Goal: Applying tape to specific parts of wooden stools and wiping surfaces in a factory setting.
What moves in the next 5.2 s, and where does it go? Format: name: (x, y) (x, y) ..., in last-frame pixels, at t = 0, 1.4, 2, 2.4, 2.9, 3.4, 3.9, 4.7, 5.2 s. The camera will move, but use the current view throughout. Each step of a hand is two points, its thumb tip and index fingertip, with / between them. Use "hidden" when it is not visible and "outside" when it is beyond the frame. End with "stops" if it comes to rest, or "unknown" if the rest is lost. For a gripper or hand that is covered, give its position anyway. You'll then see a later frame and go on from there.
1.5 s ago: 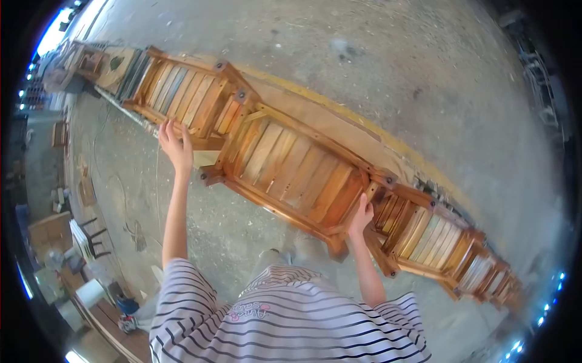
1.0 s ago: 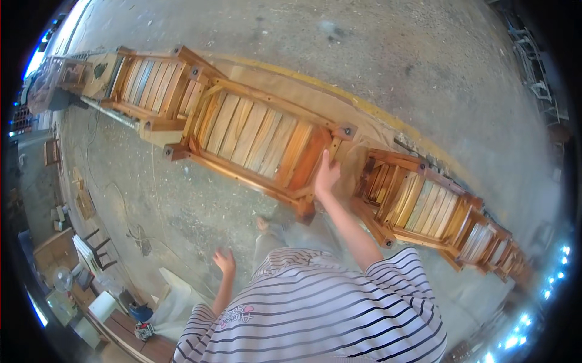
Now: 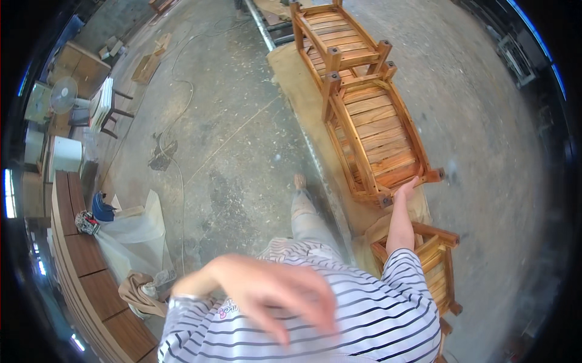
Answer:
wooden slatted stool: (380, 138) (343, 69) stops
wooden slatted stool: (338, 41) (338, 41) (338, 41) (338, 41) (338, 41) (338, 41) (315, 39) (314, 38) (313, 35)
roll of masking tape: hidden (279, 5) (279, 5) (276, 11) (290, 2) outside outside stops
dark green cloth: (290, 13) (290, 13) (290, 13) (290, 13) (295, 8) outside (327, 23) (303, 16) outside
left hand: (289, 343)/(325, 338) outside (272, 14)/(272, 16) (276, 16)/(274, 15) (293, 6)/(292, 9) outside outside outside outside
right hand: (417, 175)/(406, 187) (261, 42)/(270, 45) (250, 24)/(253, 27) (243, 33)/(244, 35) (249, 19)/(252, 23) outside (315, 18)/(323, 18) (289, 10)/(292, 14) outside

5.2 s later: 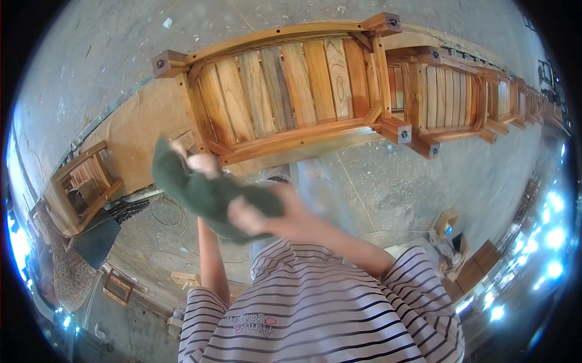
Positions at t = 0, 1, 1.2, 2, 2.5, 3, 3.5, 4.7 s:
dark green cloth: (214, 195) (419, 63) (372, 21) (409, 61) (361, 92) (275, 123) (277, 114) (260, 100)
left hand: (166, 164)/(163, 158) (166, 170)/(153, 166) (168, 170)/(155, 167) (174, 167)/(163, 162) (177, 164)/(166, 158) (176, 164)/(165, 159) (178, 167)/(167, 160) (185, 204)/(216, 188)
right hand: (248, 219)/(240, 190) (424, 65)/(427, 63) (376, 33)/(376, 21) (425, 70)/(422, 54) (330, 103)/(326, 100) (262, 165)/(269, 146) (232, 132)/(236, 127) (215, 163)/(208, 136)

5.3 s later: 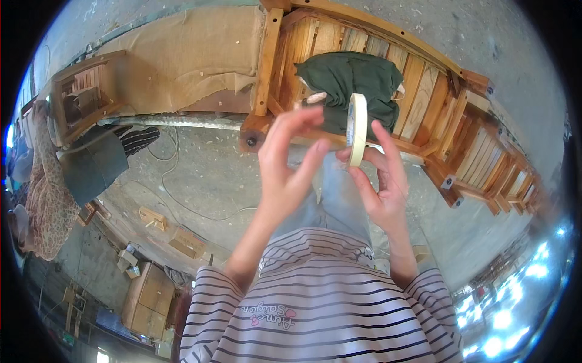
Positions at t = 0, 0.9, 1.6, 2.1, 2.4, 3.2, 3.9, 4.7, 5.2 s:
roll of masking tape: (356, 130) (363, 110) (400, 103) (406, 95) (407, 94) (409, 86) (411, 98) (430, 126) (438, 148)
left hand: (330, 142)/(322, 113) (367, 129)/(360, 124) (396, 117)/(395, 100) (396, 108)/(392, 104) (393, 105)/(390, 101) (294, 15)/(284, 33) (294, 10)/(287, 27) (305, 21)/(301, 29) (299, 14)/(291, 11)
right hand: (353, 170)/(369, 122) (369, 133)/(370, 110) (395, 118)/(395, 116) (399, 115)/(400, 113) (397, 114)/(398, 109) (402, 101)/(404, 99) (406, 112)/(407, 111) (426, 142)/(427, 141) (432, 164)/(432, 162)

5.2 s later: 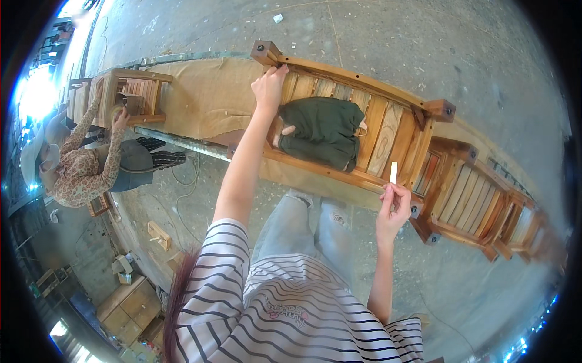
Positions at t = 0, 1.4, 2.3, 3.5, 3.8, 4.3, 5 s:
roll of masking tape: (394, 173) (451, 223) (407, 234) (377, 247) (389, 246) (442, 202) (418, 162)
dark green cloth: (320, 132) (380, 173) (353, 139) (353, 139) (353, 139) (353, 139) (346, 63)
small piece of masking tape: hidden hidden hidden (421, 189) (413, 187) (407, 183) (422, 204)
left hand: (287, 71)/(283, 69) (376, 174)/(381, 160) (395, 246)/(402, 239) (405, 181)/(404, 175) (400, 179)/(402, 168) (396, 178)/(396, 154) (367, 46)/(361, 29)
right hand: (388, 189)/(389, 187) (449, 232)/(451, 229) (400, 250)/(407, 237) (373, 257)/(372, 255) (386, 255)/(384, 253) (431, 213)/(432, 210) (417, 170)/(419, 170)

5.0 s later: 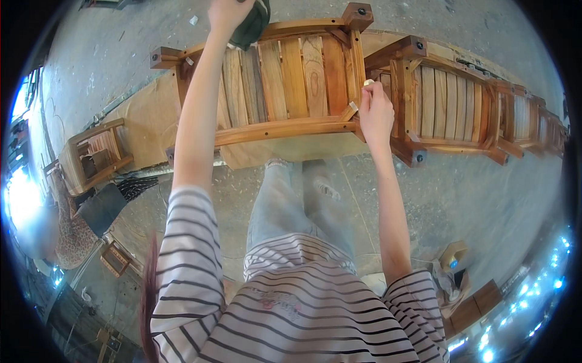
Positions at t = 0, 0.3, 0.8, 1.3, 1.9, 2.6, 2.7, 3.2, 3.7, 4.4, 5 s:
wooden slatted stool: (271, 83) (277, 97) (284, 148) (278, 142) (281, 116) stops
roll of masking tape: (368, 84) (376, 112) (391, 131) (370, 139) (379, 139) (390, 140) (393, 156) (409, 181) (427, 214) (405, 179) (360, 127)
dark green cloth: (249, 23) (259, 42) (199, 104) (219, 147) (277, 93) (355, 40) (373, 82) (374, 221) (472, 113) (457, 93) (457, 93)
left hand: outside (275, 31)/(268, 42) (193, 94)/(194, 81) (193, 137)/(212, 142) (192, 122)/(206, 124) (367, 58)/(359, 48) (376, 106)/(369, 97) (377, 229)/(372, 222) (477, 155)/(475, 129) (356, 191)/(363, 167) (361, 141)/(365, 122)
right hand: (371, 93)/(374, 93) (378, 121)/(381, 120) (391, 128)/(394, 118) (381, 108)/(379, 121) (365, 102)/(369, 105) (390, 150)/(394, 145) (391, 165)/(396, 161) (385, 222)/(387, 219) (441, 226)/(448, 214) (412, 193)/(418, 180) (363, 144)/(372, 115)

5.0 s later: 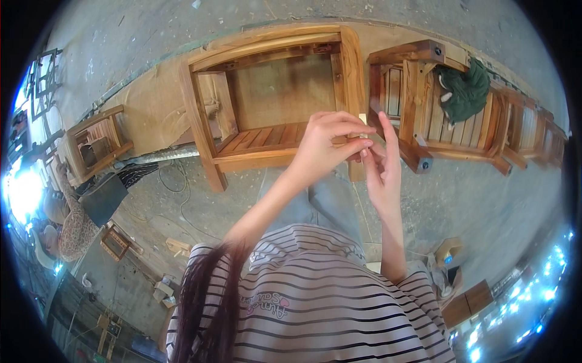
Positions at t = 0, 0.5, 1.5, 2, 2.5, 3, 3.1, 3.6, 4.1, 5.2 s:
roll of masking tape: (363, 132) (360, 102) (390, 107) (386, 134) (356, 176) (353, 187) (355, 187) (364, 198) (365, 202) (328, 169)
small piece of masking tape: hidden hidden hidden hidden hidden hidden hidden (368, 186) (350, 95) (187, 149)
left hand: (363, 147)/(369, 127) (356, 118)/(358, 111) (333, 31)/(326, 26) (338, 34)/(328, 27) (353, 169)/(358, 148) (349, 192)/(349, 189) (350, 195)/(350, 192) (361, 184)/(361, 183) (362, 140)/(350, 97) (214, 150)/(186, 152)
right hand: (365, 150)/(376, 118) (362, 118)/(362, 112) (392, 116)/(390, 115) (393, 140)/(395, 131) (357, 187)/(358, 174) (353, 196)/(357, 176) (354, 197)/(358, 180) (365, 197)/(362, 197) (365, 207)/(362, 205) (331, 169)/(330, 168)

